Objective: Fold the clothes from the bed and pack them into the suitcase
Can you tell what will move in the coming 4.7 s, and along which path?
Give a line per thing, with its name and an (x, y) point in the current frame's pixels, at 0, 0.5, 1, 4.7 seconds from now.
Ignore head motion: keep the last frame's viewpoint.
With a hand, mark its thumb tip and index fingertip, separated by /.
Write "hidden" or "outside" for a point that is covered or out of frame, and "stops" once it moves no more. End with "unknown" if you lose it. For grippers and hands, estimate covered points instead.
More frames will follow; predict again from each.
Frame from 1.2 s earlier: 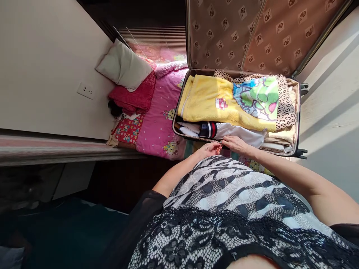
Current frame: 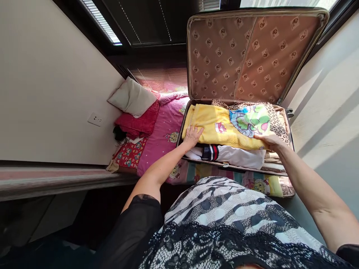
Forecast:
yellow cartoon blanket: (227, 126) (218, 95) (123, 146) (121, 133)
left hand: (195, 133)/(202, 129) (160, 120)/(159, 108) unknown
right hand: (253, 135)/(256, 133) (239, 91)/(243, 82) (128, 131)/(127, 127) unknown

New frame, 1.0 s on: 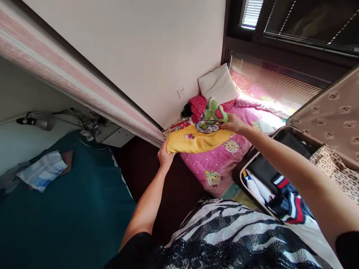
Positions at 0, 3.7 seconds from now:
yellow cartoon blanket: (199, 134) (192, 114)

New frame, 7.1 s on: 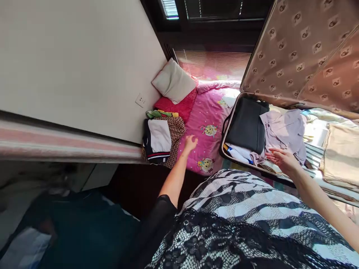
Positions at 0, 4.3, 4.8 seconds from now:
lilac garment: (285, 131) (194, 153) (197, 135)
right hand: (269, 153)/(269, 150) (223, 166)/(215, 155) (258, 154)/(256, 151)

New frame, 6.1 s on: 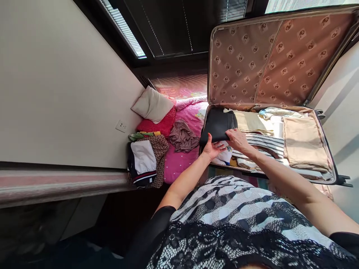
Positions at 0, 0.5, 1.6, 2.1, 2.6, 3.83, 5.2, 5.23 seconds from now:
flat black bag: (219, 126) hidden (139, 159) stops
white shirt with blue trim: (224, 155) (224, 155) (224, 155) (224, 155) (224, 155) (227, 143) (227, 139) (227, 137)
right hand: (226, 142)/(224, 139) (227, 155)/(228, 144) (244, 157)/(244, 154) (265, 151)/(263, 149) (296, 150)/(311, 145) (252, 145)/(257, 137) (253, 144)/(255, 134) (254, 144)/(255, 134)

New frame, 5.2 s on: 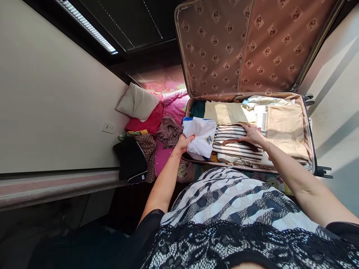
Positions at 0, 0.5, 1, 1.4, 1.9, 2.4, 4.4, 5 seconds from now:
white shirt with blue trim: (199, 136) (219, 141) (238, 146) (241, 146) (237, 145) stops
folded cream garment: (227, 113) (227, 113) (227, 113) (227, 113) (230, 115) (231, 118) (232, 96) (235, 140)
right hand: (238, 137)/(240, 127) (250, 134)/(252, 130) (261, 142)/(258, 140) (262, 142)/(259, 138) (263, 141)/(261, 138) (262, 126)/(259, 124) (247, 97)/(245, 98) (254, 162)/(248, 151)

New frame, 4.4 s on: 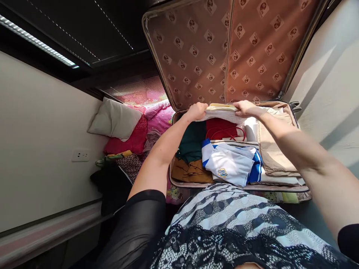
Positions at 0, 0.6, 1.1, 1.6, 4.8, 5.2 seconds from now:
folded cream garment: (221, 110) (230, 157) (232, 162) (233, 165) (145, 189) (145, 189)
red cord: (233, 133) (233, 133) (233, 133) (233, 133) (233, 133) (225, 139)
left hand: (203, 112)/(205, 109) (217, 179)/(222, 166) (222, 159)/(225, 144) (222, 160)/(224, 145) (188, 167)/(191, 160) (204, 166)/(207, 161)
right hand: (237, 110)/(234, 111) (252, 179)/(244, 167) (240, 160)/(236, 138) (242, 161)/(237, 147) (197, 148)/(201, 146) (241, 150)/(249, 147)

